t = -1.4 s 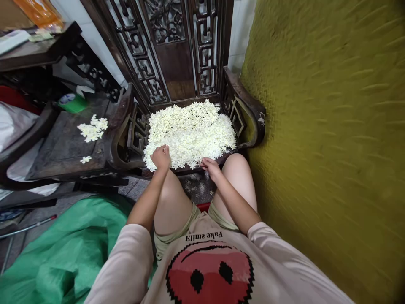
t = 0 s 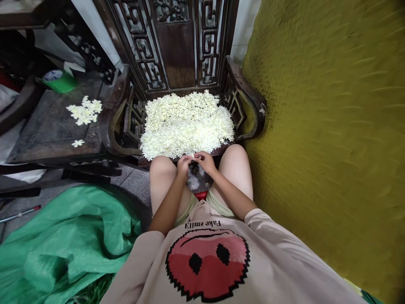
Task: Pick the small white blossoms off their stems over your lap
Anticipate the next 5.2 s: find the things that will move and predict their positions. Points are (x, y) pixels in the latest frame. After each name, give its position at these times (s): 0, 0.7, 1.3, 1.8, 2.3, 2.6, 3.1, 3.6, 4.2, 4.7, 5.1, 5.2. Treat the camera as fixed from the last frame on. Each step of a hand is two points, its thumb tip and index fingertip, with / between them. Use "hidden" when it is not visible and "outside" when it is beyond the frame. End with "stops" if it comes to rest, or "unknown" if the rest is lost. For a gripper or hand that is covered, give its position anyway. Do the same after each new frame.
small white blossom: (193, 158) (197, 155) (194, 157) (195, 157) (195, 156) (192, 156) (183, 138) hidden hidden hidden hidden hidden
left hand: (193, 156)/(191, 158) (197, 155)/(196, 157) (196, 157)/(191, 160) (196, 156)/(191, 160) (193, 153)/(189, 159) (191, 151)/(188, 157) (183, 133)/(181, 137) (195, 157)/(194, 157) (195, 158)/(195, 158) (191, 160)/(191, 160) stops
right hand: (193, 157)/(194, 156) (198, 156)/(195, 155) (195, 158)/(193, 157) (195, 158)/(196, 157) (196, 155)/(198, 155) (200, 152)/(201, 152) (203, 148)/(203, 148) (195, 156)/(196, 155) (195, 158)/(196, 158) (193, 160)/(193, 160) stops

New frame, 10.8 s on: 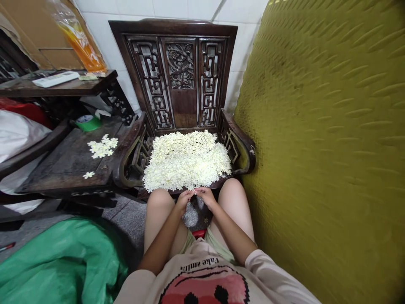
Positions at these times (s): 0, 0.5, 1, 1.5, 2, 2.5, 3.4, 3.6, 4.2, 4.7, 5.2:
small white blossom: (194, 191) (195, 189) (194, 189) (179, 183) hidden hidden hidden hidden hidden hidden hidden
left hand: (195, 191)/(191, 195) (195, 188)/(191, 192) (193, 187)/(190, 191) (180, 181)/(178, 185) (190, 192)/(194, 194) (189, 192)/(194, 194) (194, 190)/(195, 191) stops
right hand: (194, 191)/(194, 191) (195, 189)/(196, 189) (196, 188)/(196, 188) (207, 183)/(207, 183) (199, 188)/(199, 188) (198, 189)/(198, 189) (197, 189)/(197, 189) stops

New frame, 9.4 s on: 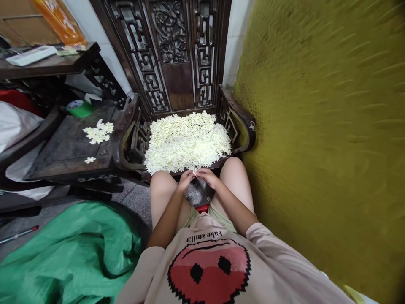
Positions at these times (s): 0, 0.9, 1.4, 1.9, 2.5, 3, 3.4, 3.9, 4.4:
left hand: (196, 173)/(193, 174) (191, 172)/(192, 174) (197, 174)/(196, 173) (196, 172)/(194, 173) (190, 165)/(187, 171) (191, 170)/(194, 173) (175, 159)/(176, 164) (157, 144)/(159, 147) (150, 148)/(149, 145)
right hand: (197, 174)/(197, 173) (196, 173)/(197, 173) (197, 172)/(197, 172) (196, 172)/(195, 172) (199, 167)/(200, 168) (191, 181)/(192, 180) (195, 178)/(197, 180) (194, 182)/(193, 184) (191, 185)/(190, 187)

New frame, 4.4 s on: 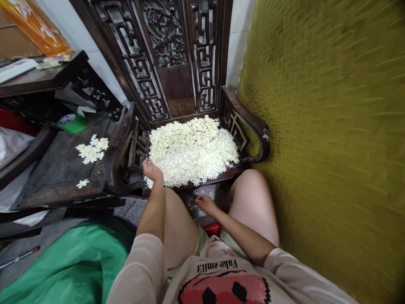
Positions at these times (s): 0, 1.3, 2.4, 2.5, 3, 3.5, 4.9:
small white blossom: hidden (224, 170) (202, 188) (202, 189) (203, 192) (202, 191) (201, 194)
left hand: (149, 162)/(148, 159) (200, 186)/(201, 183) (202, 191)/(203, 188) (203, 191)/(203, 188) (203, 193)/(203, 192) (202, 192)/(202, 193) (201, 192)/(199, 195)
right hand: (197, 201)/(196, 203) (224, 167)/(226, 168) (203, 193)/(202, 188) (203, 192)/(203, 189) (203, 193)/(205, 192) (204, 192)/(204, 192) (201, 194)/(202, 194)

